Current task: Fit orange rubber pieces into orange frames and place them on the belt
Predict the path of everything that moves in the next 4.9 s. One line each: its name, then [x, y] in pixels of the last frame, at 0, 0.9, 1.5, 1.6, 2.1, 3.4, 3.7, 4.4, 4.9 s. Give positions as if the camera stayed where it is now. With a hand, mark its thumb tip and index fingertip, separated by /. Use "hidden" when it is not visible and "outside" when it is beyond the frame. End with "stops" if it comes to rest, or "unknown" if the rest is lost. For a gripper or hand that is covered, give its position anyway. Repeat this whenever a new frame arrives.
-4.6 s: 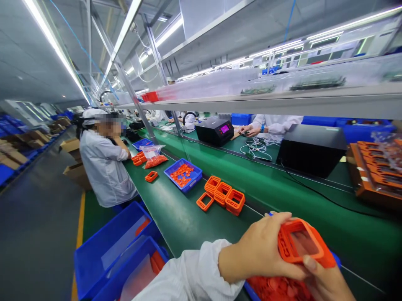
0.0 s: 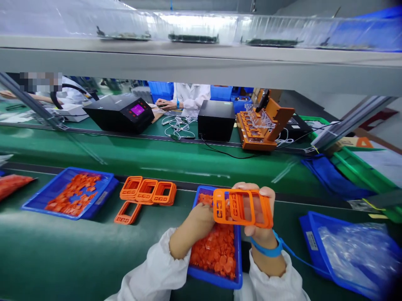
stack of orange plastic frames: [242, 208] [244, 208] [241, 210] [241, 210] [222, 211] [212, 212] [213, 209] [212, 214] [222, 211]
right hand: [249, 233]/[260, 196] [250, 236]/[263, 194] [247, 236]/[258, 194] [246, 237]/[258, 194] [222, 238]/[234, 198] [207, 235]/[219, 202] [210, 232]/[220, 198] [209, 244]/[224, 203] [228, 238]/[236, 196]

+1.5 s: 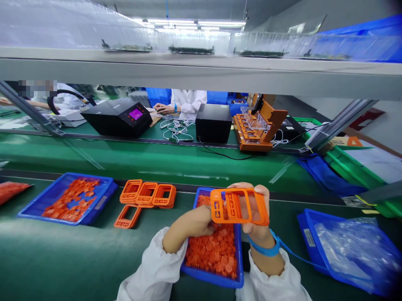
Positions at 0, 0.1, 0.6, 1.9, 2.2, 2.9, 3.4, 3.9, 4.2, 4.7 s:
stack of orange plastic frames: [239, 207] [239, 208] [222, 210] [212, 211] [213, 208] [212, 213] [222, 210] [231, 204] [250, 194] [222, 204]
left hand: [216, 229]/[230, 225] [218, 220]/[230, 217] [212, 201]/[212, 197] [211, 199]/[215, 196] [210, 197]/[218, 194] [207, 202]/[211, 199] [227, 238]/[216, 196] [217, 229]/[206, 194] [207, 221]/[195, 187] [213, 224]/[208, 191]
right hand: [246, 232]/[255, 192] [245, 233]/[255, 192] [223, 235]/[233, 196] [208, 234]/[219, 201] [210, 231]/[220, 198] [210, 241]/[224, 202] [228, 234]/[234, 195] [245, 221]/[252, 189] [254, 210]/[264, 183] [226, 228]/[234, 191]

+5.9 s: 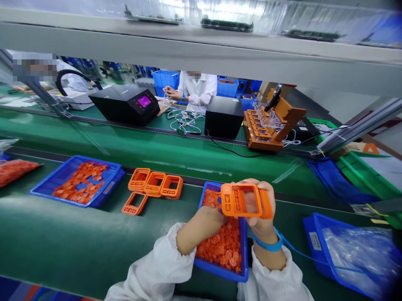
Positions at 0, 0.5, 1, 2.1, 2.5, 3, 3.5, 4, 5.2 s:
stack of orange plastic frames: [246, 201] [245, 201] [246, 198] [224, 207] [221, 210] [245, 198] [234, 196] [231, 199] [244, 202]
right hand: [251, 225]/[257, 189] [248, 224]/[256, 189] [251, 220]/[257, 185] [218, 226]/[232, 199] [216, 232]/[231, 204] [256, 217]/[258, 186] [240, 214]/[244, 182] [233, 221]/[237, 182] [247, 228]/[253, 186]

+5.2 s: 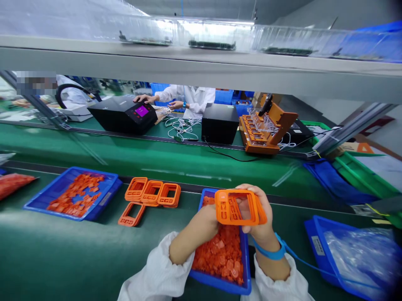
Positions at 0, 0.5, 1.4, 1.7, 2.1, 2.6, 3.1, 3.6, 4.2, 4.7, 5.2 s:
stack of orange plastic frames: [240, 207] [229, 210] [225, 213] [233, 204] [257, 190] [226, 203] [234, 204] [240, 209] [239, 211] [236, 213] [233, 212]
left hand: [227, 218]/[238, 218] [223, 203]/[223, 199] [222, 205]/[225, 204] [238, 227]/[229, 193] [219, 214]/[211, 189] [218, 221]/[214, 194] [223, 237]/[221, 191] [226, 231]/[238, 223] [223, 208]/[226, 208] [224, 207]/[224, 204] [222, 201]/[221, 201]
right hand: [244, 235]/[249, 191] [229, 237]/[235, 195] [230, 244]/[231, 197] [239, 232]/[242, 190] [267, 206]/[263, 178] [225, 227]/[225, 189] [240, 233]/[236, 188] [246, 245]/[247, 193] [246, 244]/[247, 193] [237, 250]/[241, 195] [231, 244]/[239, 196]

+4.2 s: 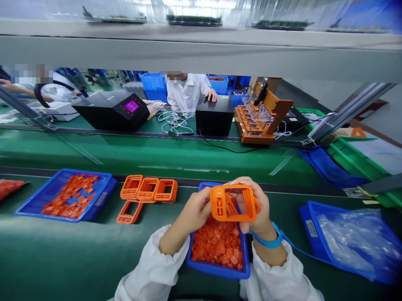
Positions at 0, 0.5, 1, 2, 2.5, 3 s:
stack of orange plastic frames: [234, 203] [231, 205] [229, 204] [220, 208] [219, 209] [230, 194]
left hand: [219, 201]/[222, 201] [220, 199]/[220, 197] [217, 194]/[217, 194] [217, 197]/[224, 195] [219, 197]/[223, 197] [223, 211]/[217, 183]
right hand: [241, 235]/[242, 185] [232, 241]/[236, 188] [226, 236]/[233, 189] [215, 239]/[222, 191] [216, 243]/[222, 194] [235, 223]/[236, 179]

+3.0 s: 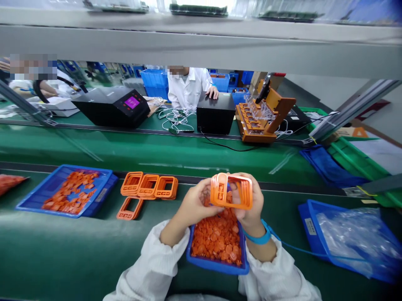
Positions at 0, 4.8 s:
stack of orange plastic frames: [231, 191] outside
left hand: [224, 208]/[218, 180] [57, 231]/[56, 225]

